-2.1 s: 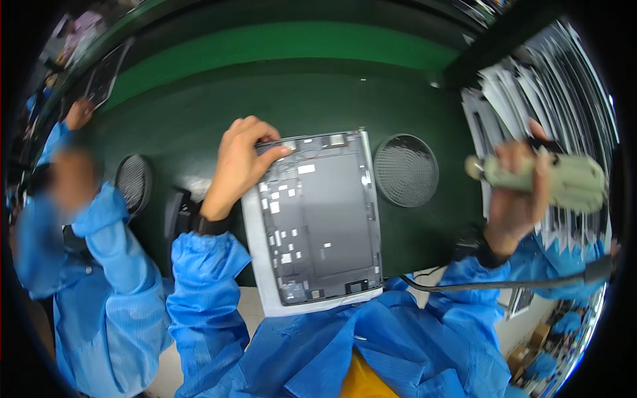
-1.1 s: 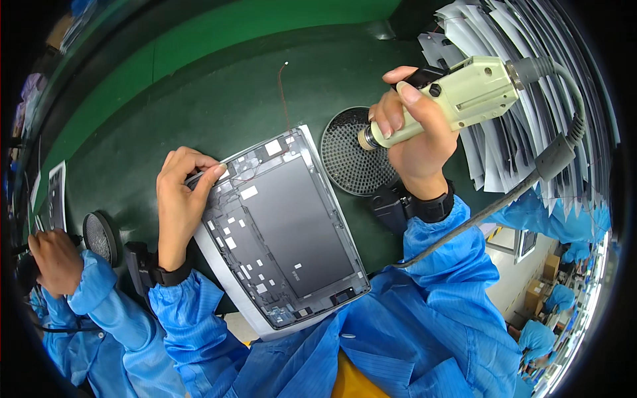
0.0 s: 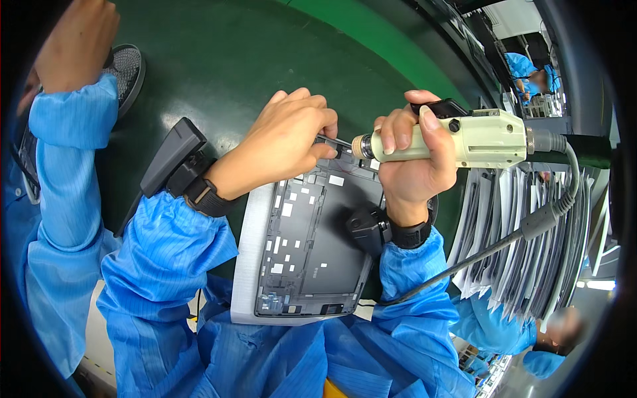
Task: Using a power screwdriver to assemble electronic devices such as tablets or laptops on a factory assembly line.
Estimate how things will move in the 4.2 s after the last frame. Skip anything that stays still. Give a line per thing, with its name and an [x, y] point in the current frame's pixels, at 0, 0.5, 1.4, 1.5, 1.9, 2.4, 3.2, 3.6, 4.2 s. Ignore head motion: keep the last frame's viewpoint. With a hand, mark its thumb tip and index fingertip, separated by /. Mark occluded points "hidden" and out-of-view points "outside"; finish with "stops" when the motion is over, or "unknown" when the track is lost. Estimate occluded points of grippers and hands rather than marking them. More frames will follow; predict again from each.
pale green power screwdriver: [448, 140] [438, 135] [485, 214] [485, 214] [481, 210] [496, 219] [421, 133] [414, 134] [485, 273]
gray tablet chassis on white sheet: [314, 237] [310, 241] [343, 234] [343, 234] [344, 232] [335, 235] [312, 236] [307, 247] [322, 236]
left hand: [328, 151]/[324, 137] [326, 150]/[323, 135] [311, 152]/[334, 145] [310, 152]/[334, 145] [311, 154]/[331, 146] [303, 165]/[317, 138] [310, 168]/[321, 140] [310, 171]/[317, 143] [323, 139]/[313, 129]
right hand: [429, 113]/[408, 92] [398, 110]/[387, 100] [479, 192]/[475, 178] [479, 191]/[474, 178] [476, 190]/[469, 179] [501, 205]/[491, 175] [395, 105]/[377, 91] [363, 114]/[355, 109] [486, 262]/[489, 237]

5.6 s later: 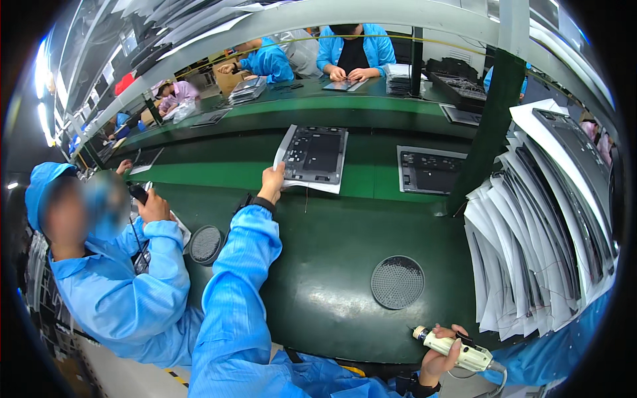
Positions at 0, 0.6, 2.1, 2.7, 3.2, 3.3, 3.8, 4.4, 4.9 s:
pale green power screwdriver: [456, 349] [454, 350] [455, 349] [460, 345] [462, 346] [462, 344] [463, 266] [443, 252] [440, 252]
gray tablet chassis on white sheet: [315, 156] [305, 159] [275, 154] [275, 154] [275, 154] [275, 154] [275, 154] hidden hidden
gray tablet chassis on white sheet: [434, 171] [434, 171] [356, 184] [316, 284] [327, 310] [327, 310] [334, 311] [336, 303] [335, 304]
left hand: [283, 162]/[287, 169] [288, 157]/[284, 153] [304, 174]/[308, 182] [270, 318]/[278, 321] [300, 330]/[304, 330] [300, 283]/[299, 276] [314, 266]/[312, 254] stops
right hand: [459, 342]/[459, 325] [458, 344]/[456, 328] [452, 343]/[453, 327] [467, 339]/[462, 323] [471, 338]/[466, 322] [470, 334]/[465, 318] [453, 253]/[445, 240] [429, 239]/[425, 234] [429, 240]/[425, 237]

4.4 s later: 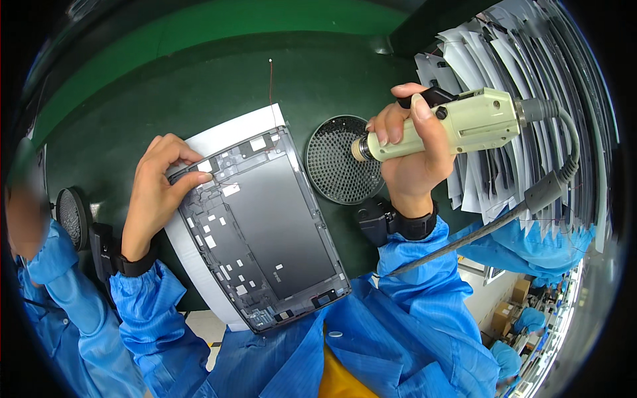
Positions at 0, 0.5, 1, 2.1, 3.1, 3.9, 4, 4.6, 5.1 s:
pale green power screwdriver: [443, 127] [433, 125] [433, 130] [229, 111] [223, 110] [448, 136] [448, 135] [442, 130] [438, 130]
gray tablet chassis on white sheet: [264, 229] [262, 230] [260, 236] [262, 246] [262, 247] [267, 233] stops
left hand: [204, 178]/[193, 163] [203, 181]/[195, 163] [204, 179]/[198, 163] [214, 169]/[208, 157] [217, 168]/[209, 155] [206, 182]/[218, 164] stops
right hand: [417, 102]/[400, 89] [413, 101]/[395, 93] [413, 101]/[395, 93] [188, 98]/[186, 88] [184, 116]/[182, 111] [429, 107]/[405, 97] [427, 108]/[405, 100] [417, 102]/[397, 101] [415, 105]/[396, 94]

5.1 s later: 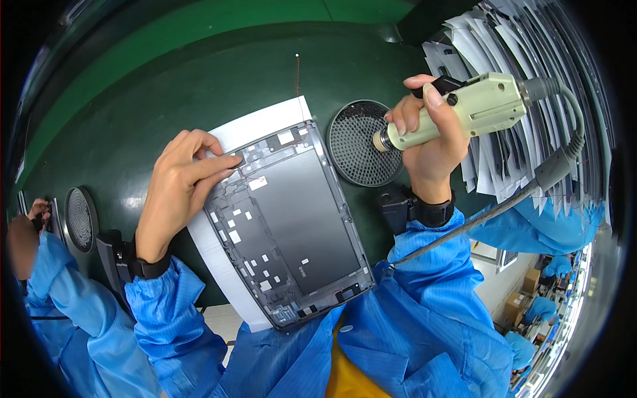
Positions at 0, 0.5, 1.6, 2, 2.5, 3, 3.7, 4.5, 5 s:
pale green power screwdriver: [453, 114] [414, 101] [225, 85] [294, 68] [292, 68] [280, 74] [470, 210] [447, 218] [442, 221]
gray tablet chassis on white sheet: [291, 225] [258, 244] [242, 259] [259, 252] [257, 244] [272, 250] [285, 226] [263, 227] [195, 19]
left hand: [224, 176]/[232, 156] [219, 190]/[210, 158] [227, 183]/[213, 152] [227, 185]/[219, 152] [229, 180]/[218, 152] [224, 164]/[217, 153] [229, 151]/[206, 150] [242, 307]/[236, 295] [136, 48]/[144, 59]
right hand: [431, 92]/[410, 82] [421, 64]/[331, 37] [167, 106]/[169, 118] [223, 65]/[210, 61] [219, 73]/[213, 72] [195, 120]/[191, 105] [482, 204]/[474, 171] [459, 214]/[453, 188] [453, 216]/[451, 196]

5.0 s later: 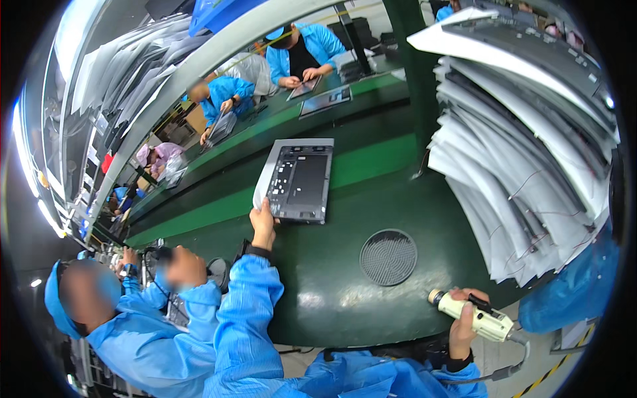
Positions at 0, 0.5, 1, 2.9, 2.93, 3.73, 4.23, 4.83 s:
pale green power screwdriver: [473, 315] [482, 309] [485, 297] hidden hidden [501, 235] stops
gray tablet chassis on white sheet: [301, 182] [299, 166] [295, 167] hidden hidden [268, 169] stops
gray tablet chassis on white sheet: [527, 45] [527, 45] [527, 45] [539, 49] [539, 42] [348, 214] [347, 255] [363, 293]
left hand: [266, 198]/[271, 205] [280, 189]/[272, 183] [277, 199]/[269, 191] [497, 11]/outside [491, 7]/outside [288, 272]/[290, 268] [301, 310]/[302, 293] [382, 344]/[380, 341]
right hand: [466, 306]/[470, 290] [487, 297]/[484, 286] [488, 285]/[480, 277] [481, 325]/[515, 249] [479, 323]/[511, 246] [381, 278]/[374, 248] [415, 251]/[398, 240] [393, 245]/[379, 237]

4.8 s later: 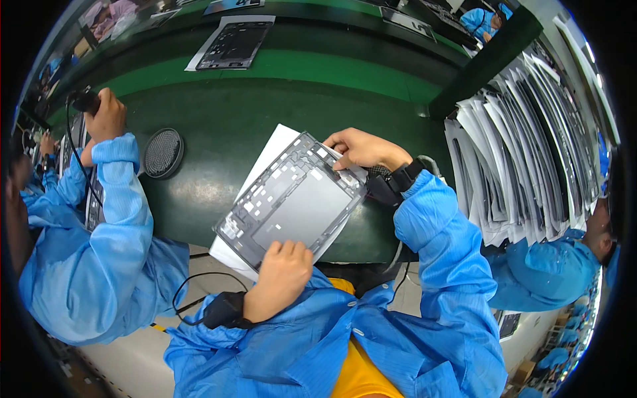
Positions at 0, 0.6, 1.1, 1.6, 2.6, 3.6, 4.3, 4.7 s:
pale green power screwdriver: [442, 209] [442, 209] [442, 209] [442, 209] [442, 204] [498, 237] [449, 161] [447, 159]
gray tablet chassis on white sheet: [291, 206] [294, 224] [303, 231] [312, 233] [309, 228] [297, 223] [294, 220] [294, 218]
left hand: [301, 267]/[301, 264] [305, 164]/[311, 153] [310, 172]/[312, 160] [321, 181]/[314, 172] [332, 178]/[325, 159] [300, 159]/[301, 148] [295, 167]/[299, 152] [294, 168]/[298, 153]
right hand: [337, 168]/[324, 153] [330, 190]/[336, 176] [347, 192]/[344, 182] [358, 177]/[360, 173] [427, 187]/[436, 179] [482, 216]/[487, 209] [427, 136]/[424, 132] [425, 136]/[422, 132]

